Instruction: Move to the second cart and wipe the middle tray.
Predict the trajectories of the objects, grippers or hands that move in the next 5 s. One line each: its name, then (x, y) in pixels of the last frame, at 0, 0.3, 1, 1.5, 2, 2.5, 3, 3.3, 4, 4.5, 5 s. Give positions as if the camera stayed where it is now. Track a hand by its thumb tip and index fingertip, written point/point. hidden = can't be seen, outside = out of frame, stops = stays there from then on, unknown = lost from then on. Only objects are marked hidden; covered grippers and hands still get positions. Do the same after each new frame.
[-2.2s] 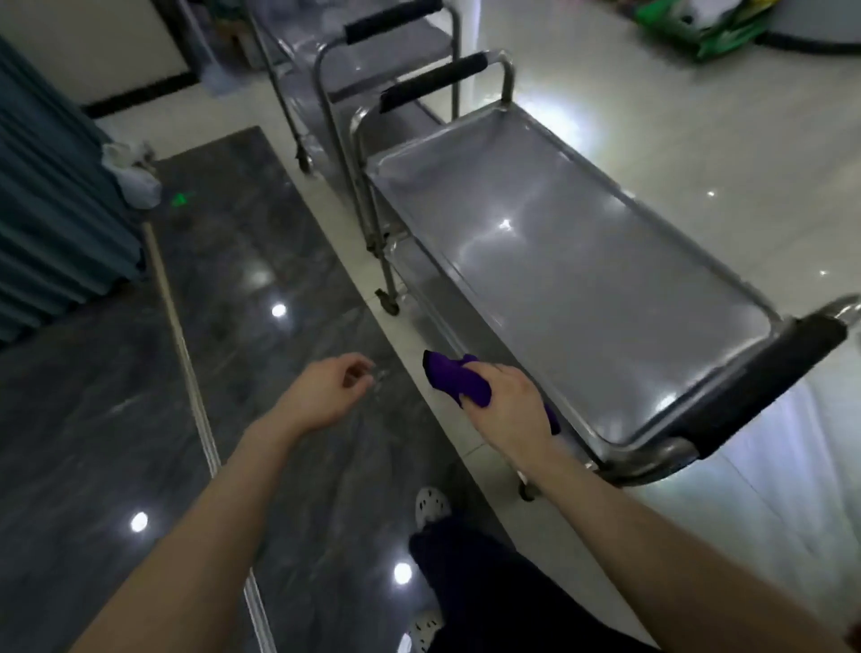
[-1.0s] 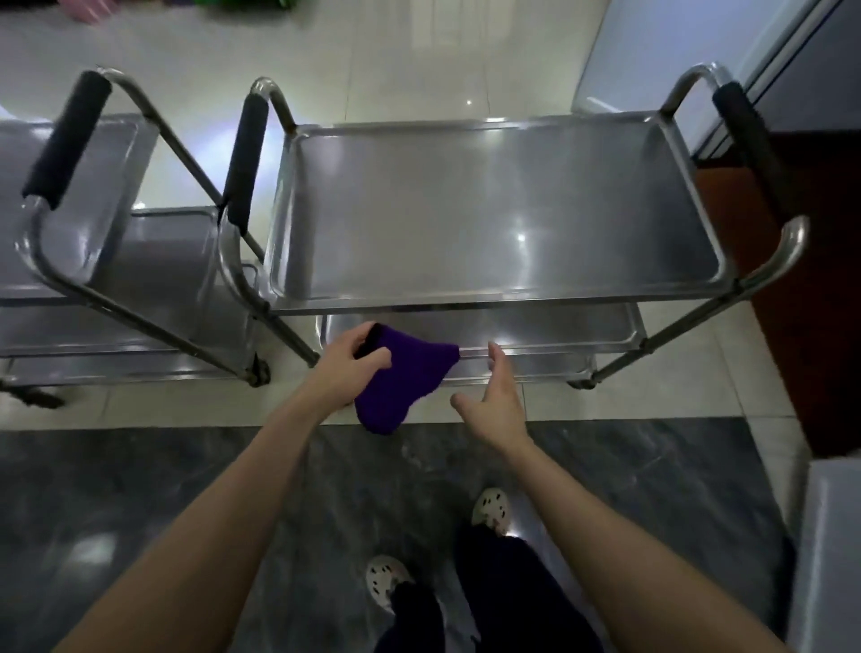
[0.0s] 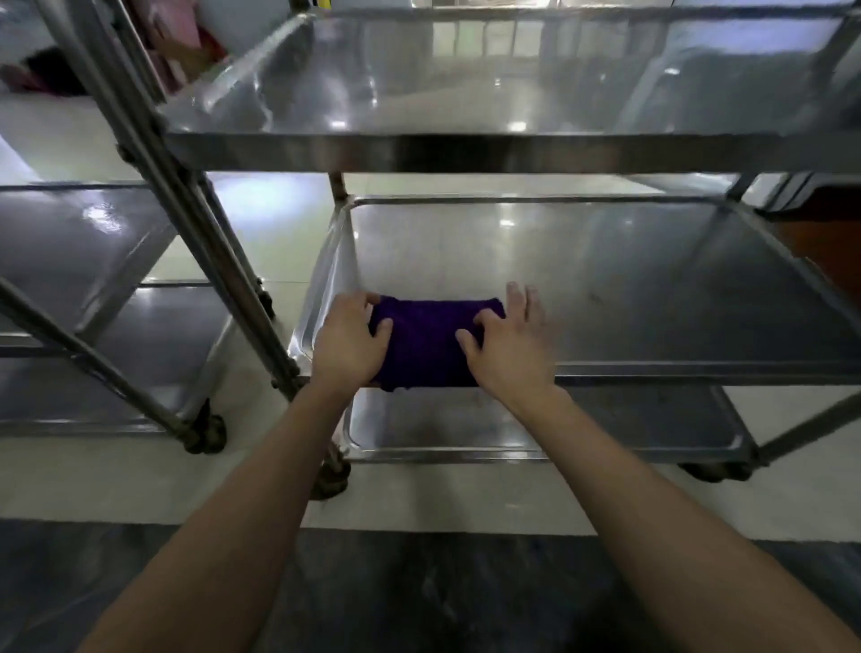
purple cleaning cloth: (428, 342) (439, 340) (446, 303) (375, 285) (478, 306) (366, 278) (461, 319) (461, 318) (366, 287) (534, 319) (530, 322)
left hand: (384, 314)/(376, 299) (301, 348)/(255, 347) (284, 305)/(223, 275) (286, 298)/(231, 273) (286, 297)/(229, 269) (281, 295)/(226, 271) (298, 278)/(290, 267) (288, 246)/(289, 276) (285, 250)/(285, 273) (285, 253)/(280, 252) (429, 297)/(415, 283)
right hand: (465, 330)/(479, 316) (394, 349)/(422, 313) (397, 307)/(426, 274) (328, 297)/(344, 267) (435, 310)/(455, 282) (323, 288)/(334, 261) (420, 334)/(432, 300) (419, 333)/(435, 294) (318, 302)/(331, 271) (500, 328)/(508, 300) (495, 332)/(502, 301)

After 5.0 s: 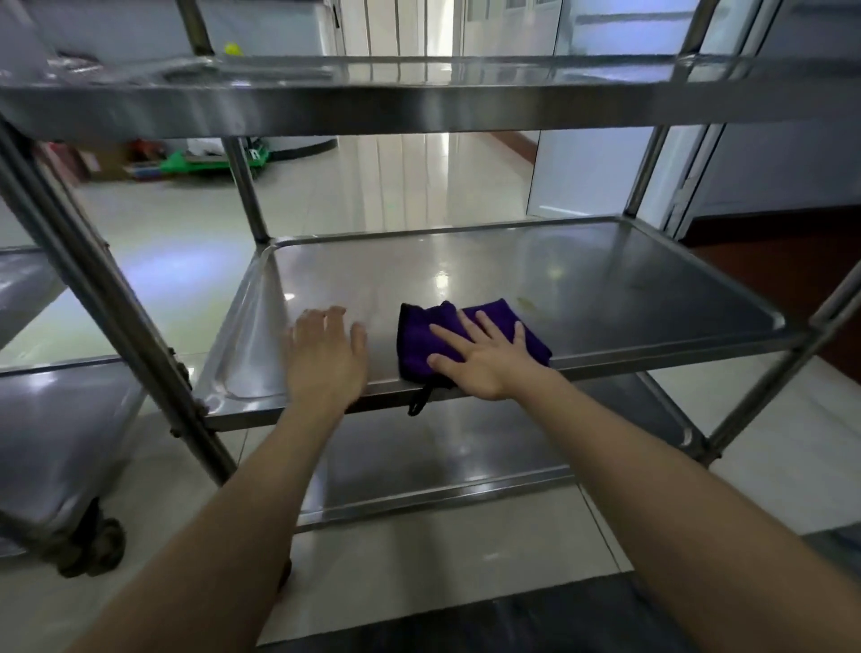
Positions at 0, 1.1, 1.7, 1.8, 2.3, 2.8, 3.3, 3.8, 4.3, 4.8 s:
purple cleaning cloth: (467, 341) (432, 330) (588, 320) (585, 318) (642, 277) (539, 284) (675, 301) (559, 258) (650, 311) (584, 266)
left hand: (354, 325)/(338, 314) (348, 323)/(327, 302) (514, 283)/(482, 280) (535, 295)/(501, 289) (531, 309)/(494, 297) (524, 299)/(491, 291) (526, 305)/(491, 295) (529, 303)/(495, 291) (512, 309)/(486, 293) (526, 304)/(494, 290)
right hand: (431, 354)/(435, 325) (406, 344)/(388, 320) (560, 326)/(547, 300) (559, 325)/(548, 300) (609, 276)/(613, 263) (514, 290)/(504, 272) (653, 304)/(636, 285) (534, 261)/(529, 248) (638, 317)/(615, 297) (556, 266)/(551, 253)

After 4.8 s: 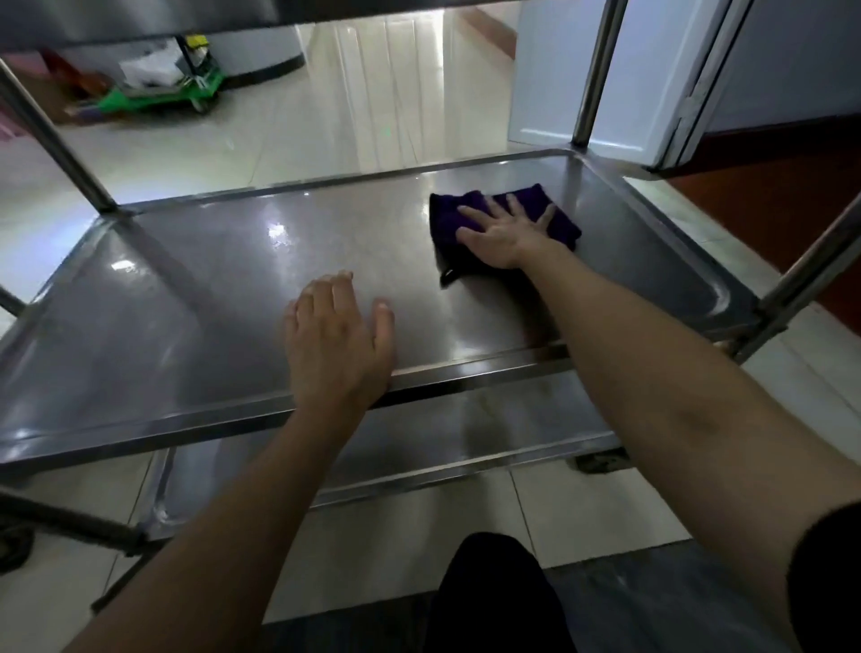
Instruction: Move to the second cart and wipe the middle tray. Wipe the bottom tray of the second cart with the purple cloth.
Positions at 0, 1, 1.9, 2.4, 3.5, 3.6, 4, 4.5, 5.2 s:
purple cleaning cloth: (500, 229) (394, 253) (316, 356) (285, 354) (216, 487) (212, 456) (234, 488) (257, 474) (271, 415)
left hand: (377, 302)/(347, 279) (200, 327)/(187, 311) (194, 327)/(206, 337) (202, 337)/(189, 331) (141, 473)/(156, 457) (145, 470)/(156, 453) (175, 574)/(182, 559) (113, 489)/(76, 466) (105, 474)/(106, 495)
right hand: (458, 233)/(463, 211) (343, 267)/(355, 235) (334, 297)/(323, 263) (315, 293)/(324, 268) (279, 454)/(271, 443) (276, 436)/(264, 423) (275, 492)/(287, 494) (214, 484)/(236, 436) (223, 431)/(251, 391)

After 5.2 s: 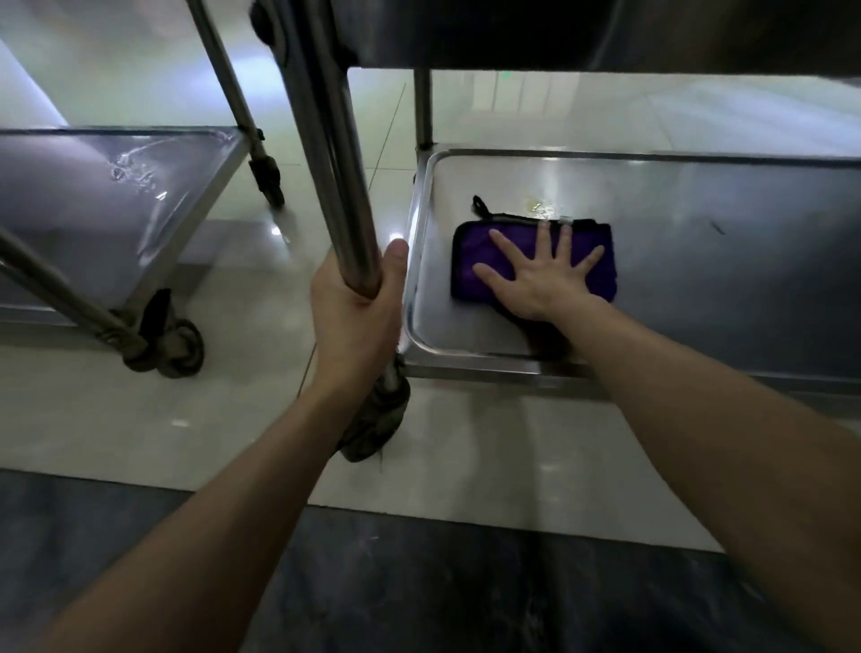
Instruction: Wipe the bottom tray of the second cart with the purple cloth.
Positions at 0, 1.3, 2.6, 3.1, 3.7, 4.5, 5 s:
purple cleaning cloth: (533, 263) (501, 259) (473, 298) (666, 330) (671, 331) (747, 337) (831, 344)
left hand: (396, 245)/(379, 283) (399, 244)/(390, 287) (399, 251)/(387, 294) (404, 281)/(367, 304) (626, 308)/(593, 297) (568, 314)/(522, 271) (638, 308)/(592, 277)
right hand: (477, 264)/(499, 230) (450, 263)/(467, 232) (421, 314)/(428, 271) (637, 346)/(619, 302) (629, 347)/(615, 302) (698, 346)/(692, 299) (794, 350)/(776, 305)

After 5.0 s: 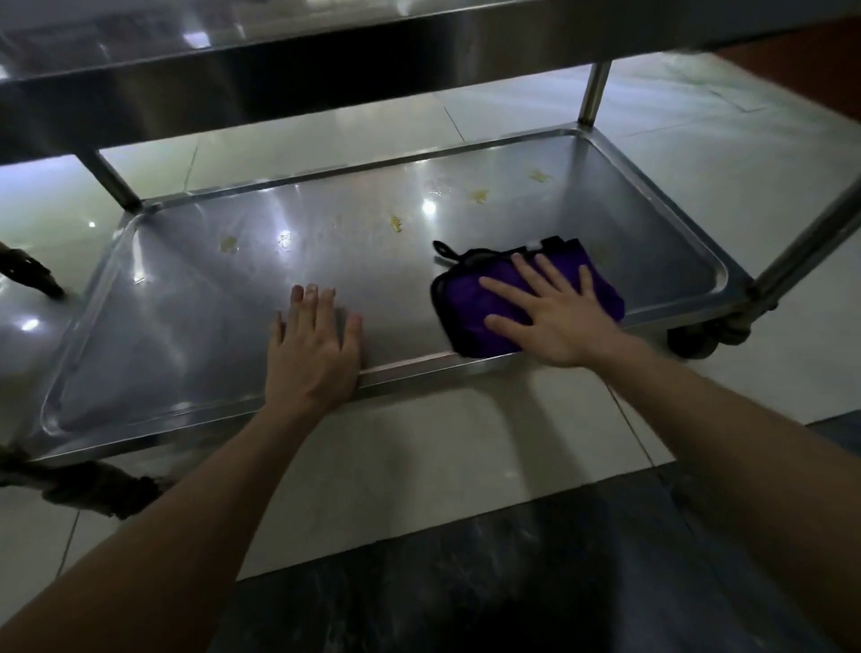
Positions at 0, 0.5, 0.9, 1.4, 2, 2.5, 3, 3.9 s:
purple cleaning cloth: (525, 299) (498, 248) (462, 296) (630, 238) (459, 307) (646, 282) (457, 280) (381, 359)
left hand: (351, 317)/(331, 293) (353, 327)/(337, 308) (349, 325)/(334, 306) (359, 327)/(339, 307) (349, 330)/(332, 308) (351, 342)/(333, 316) (319, 327)/(315, 298) (252, 346)/(232, 333)
right hand: (489, 315)/(489, 275) (450, 253)/(465, 222) (426, 316)/(426, 275) (581, 239)/(596, 213) (421, 331)/(420, 287) (603, 287)/(610, 254) (416, 295)/(425, 255) (363, 414)/(342, 358)

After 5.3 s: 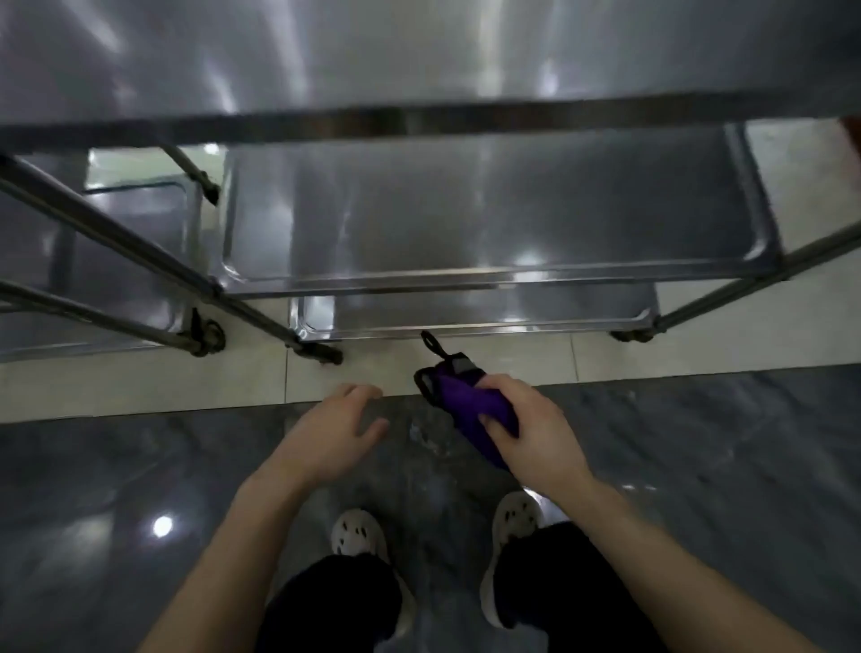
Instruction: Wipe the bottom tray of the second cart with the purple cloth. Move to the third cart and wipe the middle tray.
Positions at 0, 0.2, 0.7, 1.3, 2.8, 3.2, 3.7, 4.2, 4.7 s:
purple cleaning cloth: (474, 408) (550, 427) outside outside outside outside outside outside outside
left hand: (384, 415)/(379, 386) (390, 424)/(377, 382) (743, 465)/(642, 349) unknown
right hand: (485, 418)/(476, 390) (558, 432)/(549, 389) outside outside outside outside outside outside outside

